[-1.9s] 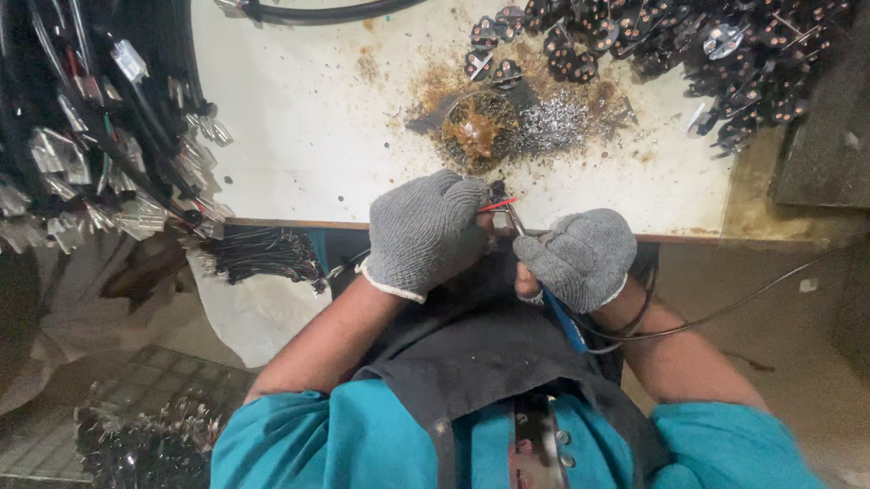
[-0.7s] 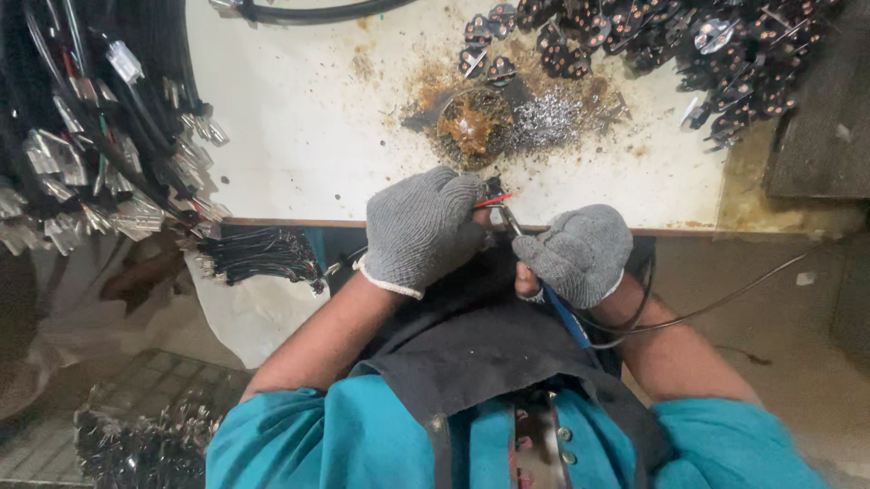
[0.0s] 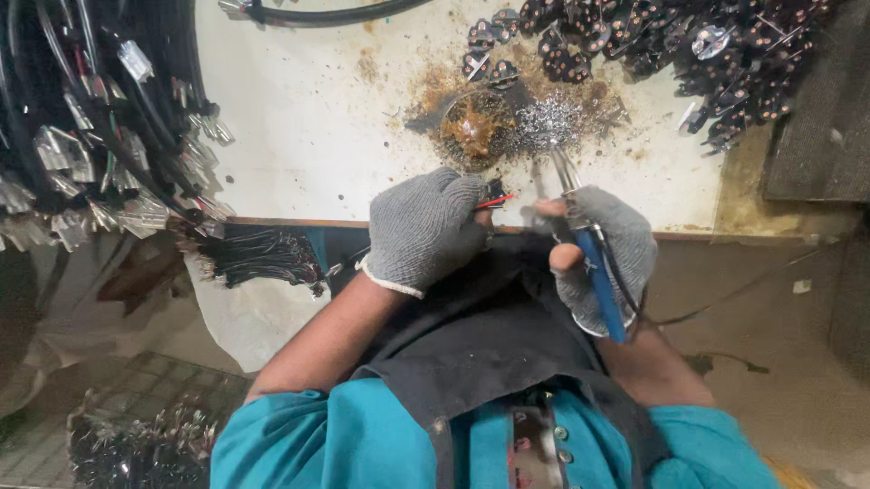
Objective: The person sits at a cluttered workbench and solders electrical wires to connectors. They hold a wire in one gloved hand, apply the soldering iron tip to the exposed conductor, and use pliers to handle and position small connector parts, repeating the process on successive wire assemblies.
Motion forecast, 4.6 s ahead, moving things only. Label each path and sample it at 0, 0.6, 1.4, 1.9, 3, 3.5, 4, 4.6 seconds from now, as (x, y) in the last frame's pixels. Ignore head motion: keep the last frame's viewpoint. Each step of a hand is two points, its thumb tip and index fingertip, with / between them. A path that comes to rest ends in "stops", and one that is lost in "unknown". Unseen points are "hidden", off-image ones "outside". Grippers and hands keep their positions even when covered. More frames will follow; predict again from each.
blue-handled soldering iron: (587, 240) (561, 208) (581, 212) (581, 219) (607, 210) (599, 202) (595, 204) (594, 208)
black cable with colored wires: (421, 231) (422, 233) (430, 249) (431, 245) (363, 193) (371, 163) (370, 165) (358, 180)
small round black connector: (495, 190) (494, 191) (491, 194) (494, 195) (399, 113) (413, 98) (408, 93) (393, 97)
left hand: (484, 207)/(472, 204) (490, 215)/(477, 203) (493, 235)/(485, 213) (479, 235)/(478, 228) (428, 162)/(411, 168) (423, 141)/(413, 136) (422, 139)/(412, 134) (418, 143)/(402, 148)
right hand: (545, 250)/(552, 223) (506, 210)/(508, 195) (502, 218)/(517, 213) (503, 226)/(513, 221) (537, 201)/(546, 204) (527, 191)/(568, 179) (528, 197)/(559, 186) (521, 196)/(540, 187)

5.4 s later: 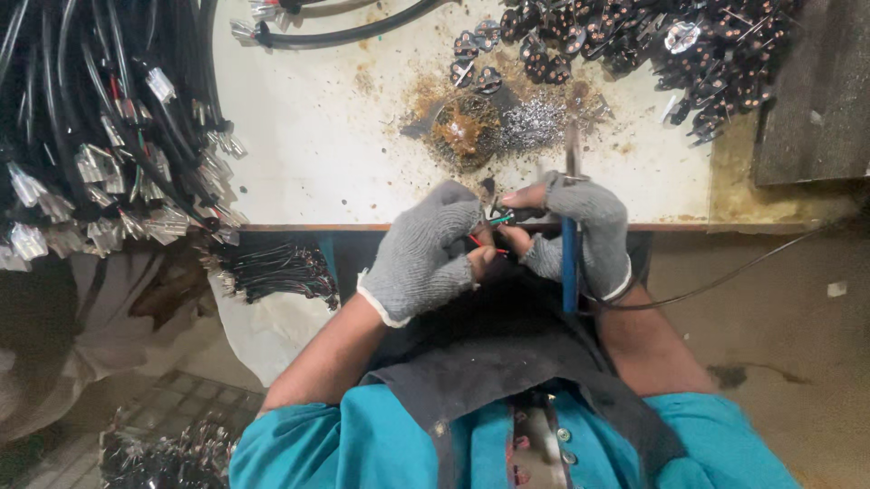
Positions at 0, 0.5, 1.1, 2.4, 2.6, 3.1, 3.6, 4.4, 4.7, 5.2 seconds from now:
blue-handled soldering iron: (570, 211) (538, 216) (532, 216) (545, 269) (537, 273) (536, 271) (548, 273) (542, 272) (549, 272) (546, 265)
black cable with colored wires: (430, 254) (422, 233) stops
small round black connector: (498, 213) (482, 199) (481, 199) (483, 192) stops
left hand: (487, 264)/(477, 254) (473, 218)/(459, 205) (475, 211)/(468, 203) stops
right hand: (500, 229)/(511, 200) (492, 219)/(494, 204) (491, 221)/(499, 199) (515, 256)/(513, 240) (515, 261)/(507, 254) (511, 262)/(504, 248) (516, 263)/(517, 244) (513, 263)/(513, 250) (519, 261)/(518, 245) (507, 257)/(518, 237)

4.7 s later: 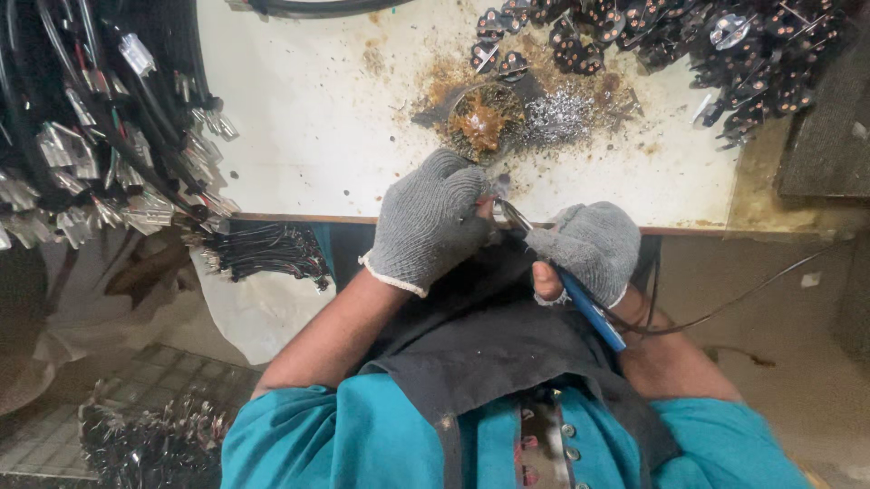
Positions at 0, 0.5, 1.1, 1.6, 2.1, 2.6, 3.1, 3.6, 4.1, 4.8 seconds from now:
blue-handled soldering iron: (560, 273) (561, 270) (661, 168) (657, 114) (585, 173) (554, 232) (586, 204) (548, 218) (548, 218) (571, 218)
small round black connector: hidden hidden hidden (598, 100) (556, 156) (549, 161) (548, 172) (527, 175) (527, 180) (537, 174)
left hand: (486, 203)/(477, 195) (486, 203)/(476, 198) (489, 208)/(480, 200) (490, 207)/(481, 197) (488, 203)/(484, 189) (488, 202)/(481, 192) (491, 202)/(486, 191) (492, 198)/(489, 191) (492, 201)/(486, 198) (443, 254)/(438, 207)
right hand: (530, 260)/(529, 244) (522, 259)/(533, 238) (597, 145)/(658, 106) (591, 84)/(641, 44) (544, 167)/(566, 138) (537, 208)/(526, 199) (533, 187)/(555, 182) (489, 210)/(509, 204) (492, 209)/(508, 191) (510, 210)/(541, 196)

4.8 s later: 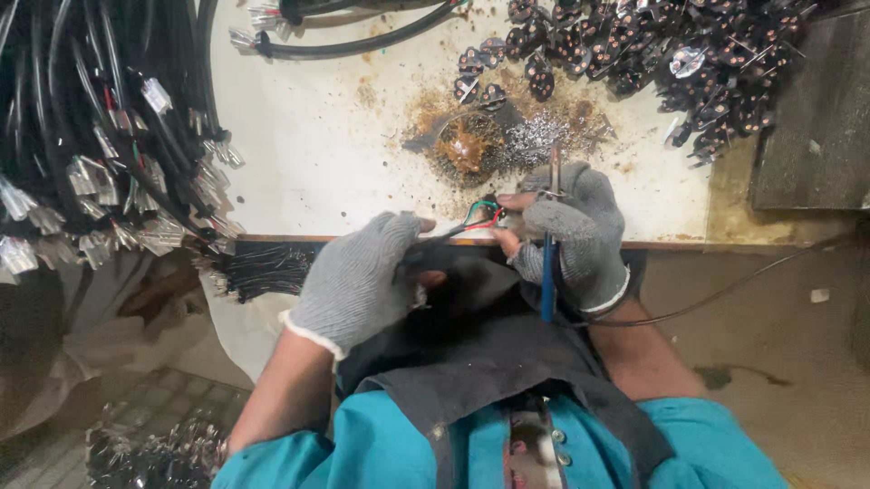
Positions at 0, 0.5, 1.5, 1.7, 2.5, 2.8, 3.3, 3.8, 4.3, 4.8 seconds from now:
blue-handled soldering iron: (551, 234) (570, 219) (545, 228) (567, 240) (584, 249) (578, 240) (576, 243) (584, 238) stops
black cable with colored wires: (415, 251) (402, 187) outside outside hidden hidden hidden hidden hidden hidden
black cable with colored wires: hidden hidden (90, 105) (272, 262) (438, 266) (437, 263) (432, 275) (428, 262) stops
small round black connector: (520, 195) (527, 192) (492, 205) stops
right hand: (494, 228)/(521, 214) (559, 192)/(560, 170) (498, 225)/(507, 198) (496, 239)/(520, 198) (503, 255)/(508, 246) (504, 253)/(514, 248) (502, 259)/(516, 256) (503, 254)/(519, 247) stops

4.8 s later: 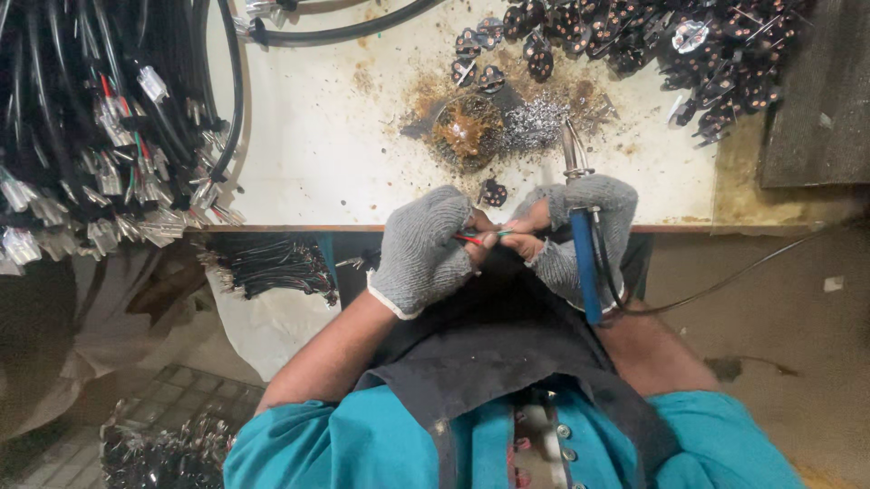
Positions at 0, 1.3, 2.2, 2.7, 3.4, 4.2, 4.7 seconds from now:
blue-handled soldering iron: (580, 220) (577, 223) (579, 221) (594, 231) (548, 219) (556, 264) (553, 279)
black cable with colored wires: (431, 247) (429, 251) (430, 250) (408, 257) (376, 179) (422, 238) (421, 239)
left hand: (492, 239)/(484, 233) (489, 243)/(480, 241) (488, 243)/(479, 237) (464, 218)/(450, 228) (429, 150)/(417, 153) (469, 230)/(465, 213) (475, 236)/(472, 216)
right hand: (505, 237)/(522, 231) (503, 249)/(511, 223) (506, 244)/(515, 228) (517, 227)/(532, 222) (501, 209)/(507, 190) (516, 274)/(527, 231) (525, 271)/(523, 252)

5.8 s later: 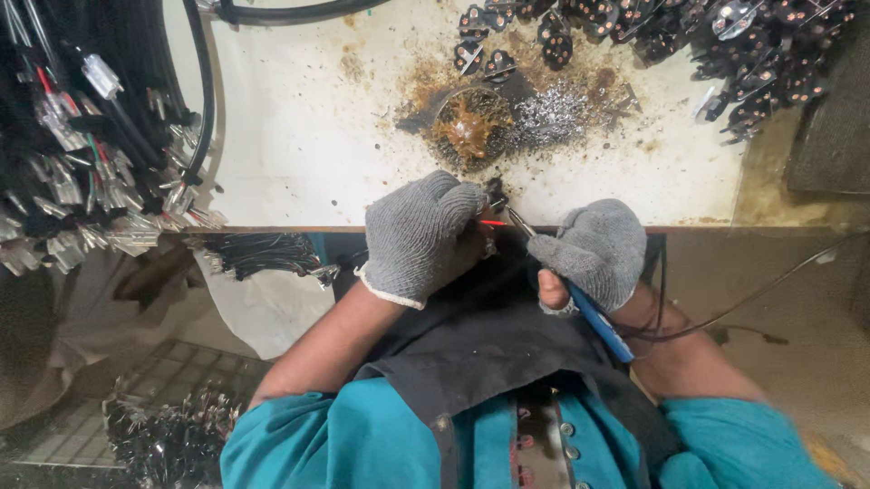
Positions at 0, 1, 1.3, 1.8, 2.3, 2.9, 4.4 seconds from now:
blue-handled soldering iron: (565, 284) (546, 279) (569, 261) (575, 217) (571, 217) (576, 233) (588, 237)
small round black connector: (495, 196) (495, 196) (495, 196) (494, 193) (492, 192) (486, 202) (475, 178)
left hand: (481, 231)/(471, 214) (481, 230)/(474, 213) (484, 232)/(471, 216) (480, 225)/(477, 210) (483, 228)/(475, 209) (480, 239)/(481, 220) (494, 245)/(481, 234)
right hand: (541, 272)/(531, 249) (524, 274)/(536, 272) (541, 251)/(547, 233) (517, 215)/(514, 203) (497, 225)/(509, 203) (506, 224)/(500, 222) (503, 240)/(514, 234)

